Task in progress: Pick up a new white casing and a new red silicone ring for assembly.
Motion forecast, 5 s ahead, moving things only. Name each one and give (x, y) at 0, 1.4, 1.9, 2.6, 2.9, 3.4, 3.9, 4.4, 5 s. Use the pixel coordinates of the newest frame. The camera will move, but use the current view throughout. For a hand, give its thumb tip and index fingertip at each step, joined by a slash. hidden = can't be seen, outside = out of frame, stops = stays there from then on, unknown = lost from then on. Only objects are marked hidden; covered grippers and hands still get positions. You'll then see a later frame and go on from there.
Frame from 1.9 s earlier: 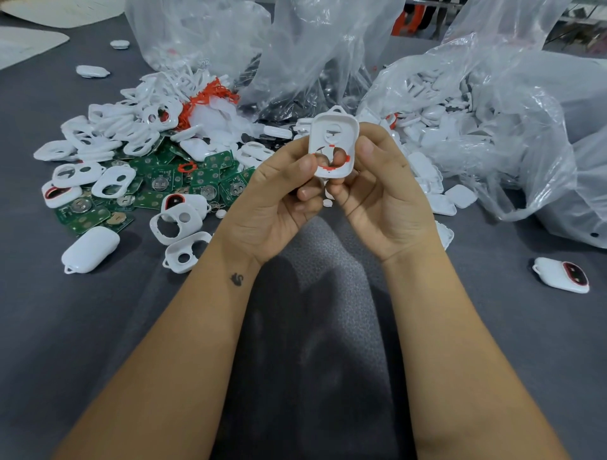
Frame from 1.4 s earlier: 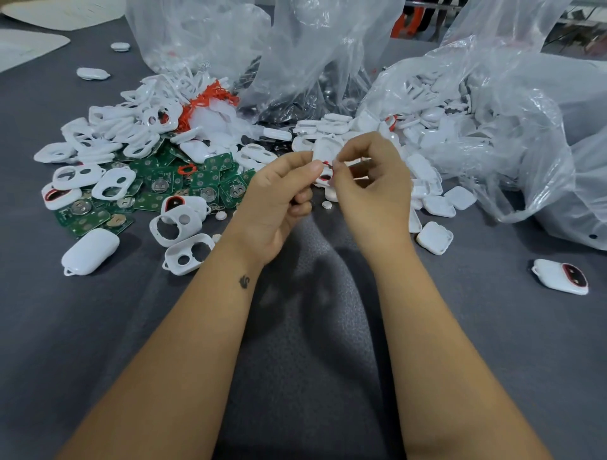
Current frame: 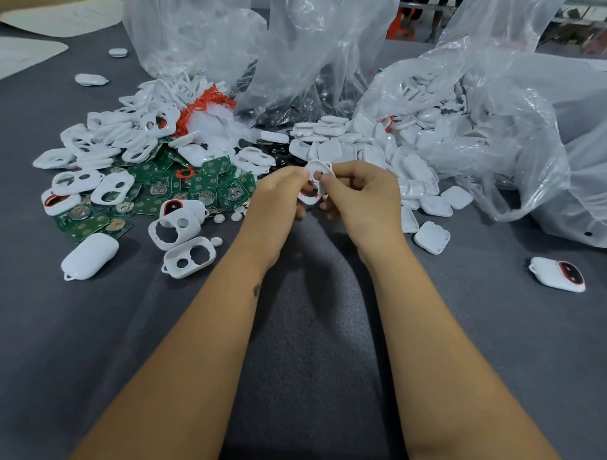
white plastic casing shell: (314, 180) (304, 179) (315, 180) (332, 179) (334, 181) (333, 180) (335, 181) (335, 183) (322, 184)
red silicone ring: (307, 189) hidden (308, 185) (323, 179) (331, 180) (331, 179) (333, 180) hidden hidden
left hand: (308, 172)/(329, 180) (306, 190)/(313, 174) (312, 184)/(316, 171) (319, 189)/(323, 170) (324, 196)/(329, 172) (321, 191)/(325, 168) (321, 193)/(323, 172) (318, 200)/(324, 188) (312, 184)/(314, 180)
right hand: (321, 177)/(320, 177) (311, 187)/(303, 182) (323, 182)/(319, 178) (323, 183)/(327, 166) (327, 183)/(322, 180) (324, 186)/(322, 186) (324, 184)/(323, 184) (328, 192)/(319, 188) (319, 184)/(308, 179)

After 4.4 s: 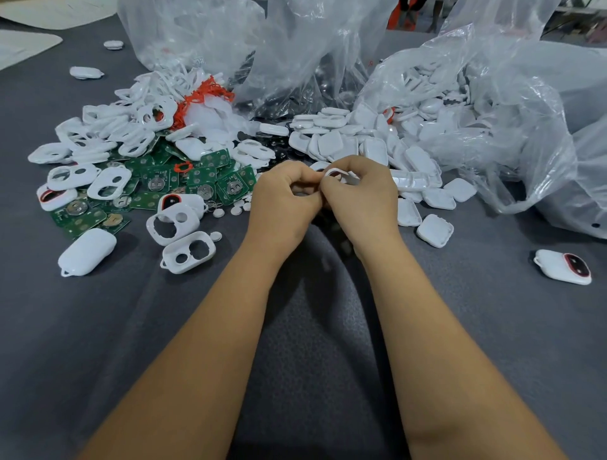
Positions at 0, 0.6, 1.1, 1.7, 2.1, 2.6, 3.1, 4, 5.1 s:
white plastic casing shell: (337, 175) (323, 176) (320, 176) (300, 184) (297, 178) (296, 172) (301, 164) (298, 152) (311, 151)
red silicone ring: hidden hidden (321, 176) (312, 180) (343, 158) (339, 155) (332, 148) (315, 156) (322, 158)
left hand: (319, 194)/(325, 181) (312, 176)/(315, 173) (312, 173)/(315, 176) (298, 176)/(298, 170) (285, 175)/(303, 162) (300, 164)/(286, 156) (288, 159)/(293, 161) (292, 155)/(293, 143) (312, 163)/(322, 146)
right hand: (329, 185)/(320, 181) (320, 176)/(308, 172) (323, 189)/(305, 185) (321, 180)/(308, 184) (345, 160)/(353, 146) (343, 160)/(342, 150) (326, 163)/(325, 155) (313, 172)/(324, 138) (316, 177)/(323, 151)

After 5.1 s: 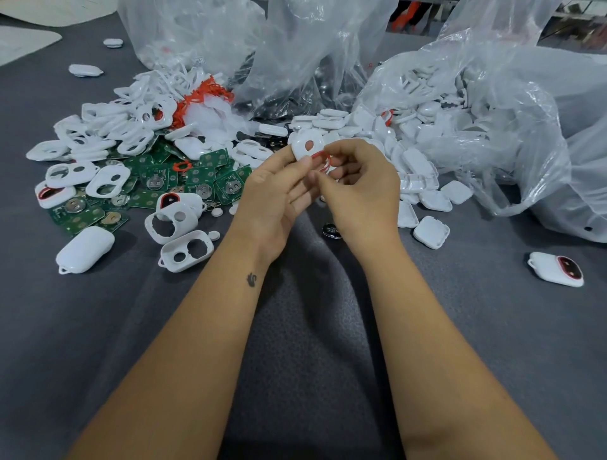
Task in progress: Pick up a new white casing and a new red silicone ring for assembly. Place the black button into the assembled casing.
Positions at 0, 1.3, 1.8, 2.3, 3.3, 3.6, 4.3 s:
white plastic casing shell: (309, 152) (311, 162) (317, 171) (314, 165) (288, 155) (279, 153) (283, 157)
red silicone ring: (321, 159) (314, 169) (319, 178) (316, 171) (288, 164) (278, 163) (283, 166)
left hand: (310, 164)/(320, 147) (309, 168)/(317, 152) (311, 176)/(325, 165) (313, 178)/(318, 159) (269, 145)/(298, 142) (256, 146)/(289, 146) (272, 153)/(293, 152)
right hand: (314, 178)/(321, 152) (322, 166)/(317, 170) (325, 178)/(318, 182) (316, 174)/(315, 176) (317, 198)/(316, 192) (335, 192)/(323, 188) (348, 196)/(337, 190)

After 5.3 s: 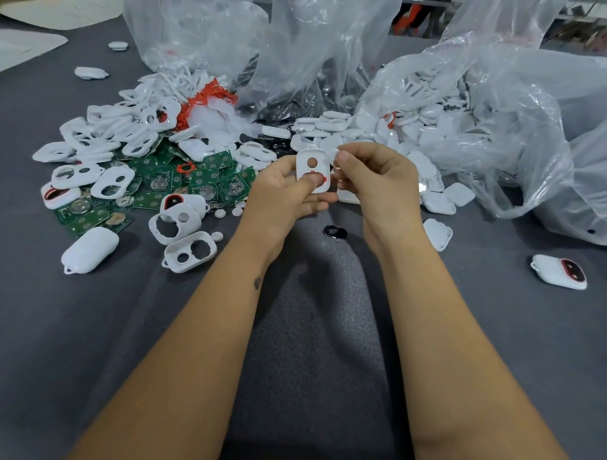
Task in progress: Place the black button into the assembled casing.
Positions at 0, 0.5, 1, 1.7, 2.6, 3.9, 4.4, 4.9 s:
small round white button: (337, 164) (323, 165) (323, 166) (323, 167) (324, 163) (303, 167) (316, 167) (318, 171)
left hand: (318, 177)/(324, 162) (325, 178)/(337, 170) (324, 179)/(338, 168) (322, 182)/(337, 171) (321, 172)/(340, 167) (299, 171)/(316, 167) (311, 168)/(323, 167) (314, 185)/(326, 174)
right hand: (339, 158)/(337, 153) (329, 162)/(329, 158) (328, 162)/(328, 160) (329, 162)/(327, 161) (326, 161)/(341, 155) (312, 173)/(304, 160) (323, 168)/(320, 163) (324, 172)/(320, 166)

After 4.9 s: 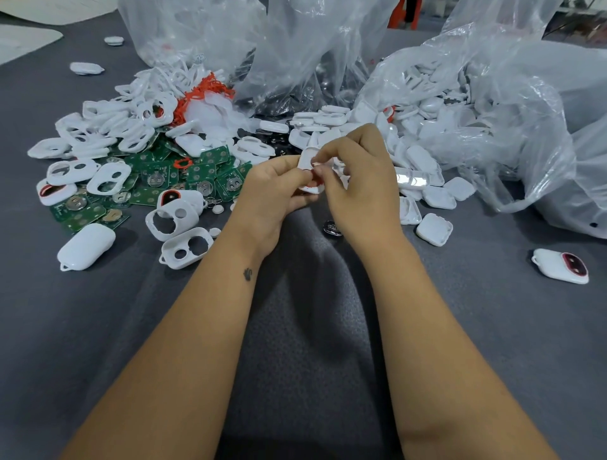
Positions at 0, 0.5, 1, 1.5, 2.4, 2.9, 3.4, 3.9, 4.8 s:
white plastic casing shell: (311, 170) (309, 168) (315, 172) (316, 174) (320, 173) (323, 175) (311, 168) (306, 167) (296, 159)
red silicone ring: (314, 180) (310, 177) (318, 181) (319, 182) (320, 183) (321, 186) (312, 178) (308, 177) (304, 170)
small round white button: (316, 165) (331, 157) (320, 166) (321, 169) (323, 167) (324, 168) (312, 161) (306, 159) (305, 171)
left hand: (312, 179)/(324, 168) (308, 175)/(313, 163) (314, 177)/(321, 165) (322, 184)/(325, 167) (319, 176)/(326, 166) (317, 172)/(324, 168) (308, 163)/(313, 160) (306, 162)/(307, 162) (297, 157)/(303, 162)
right hand: (322, 167)/(318, 161) (333, 160)/(334, 140) (324, 166)/(322, 164) (325, 167)/(321, 168) (327, 167)/(352, 148) (325, 171)/(323, 166) (341, 153)/(321, 156) (320, 165)/(313, 156) (304, 175)/(296, 157)

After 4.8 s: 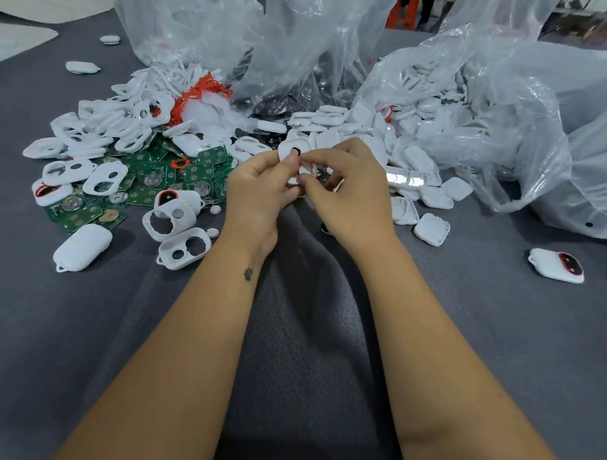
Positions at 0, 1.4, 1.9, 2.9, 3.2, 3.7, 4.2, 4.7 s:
white plastic casing shell: (295, 159) (306, 167) (306, 166) (316, 174) (317, 176) (318, 174) (306, 172) (208, 152)
red silicone ring: (303, 170) (311, 176) (309, 176) (320, 182) (320, 183) (317, 185) (307, 181) (220, 155)
small round white button: (303, 171) (324, 158) (317, 162) (321, 168) (322, 169) (319, 166) (306, 164) (202, 148)
left hand: (296, 157)/(302, 162) (305, 161)/(313, 158) (306, 161)/(312, 159) (319, 177)/(325, 163) (321, 181)/(328, 166) (314, 170)/(325, 165) (305, 165)/(314, 164) (197, 152)/(201, 148)
right hand: (303, 175)/(295, 157) (324, 162)/(319, 152) (320, 165)/(316, 162) (327, 168)/(323, 170) (328, 170)/(326, 171) (324, 165)/(323, 164) (326, 147)/(321, 155) (246, 123)/(229, 112)

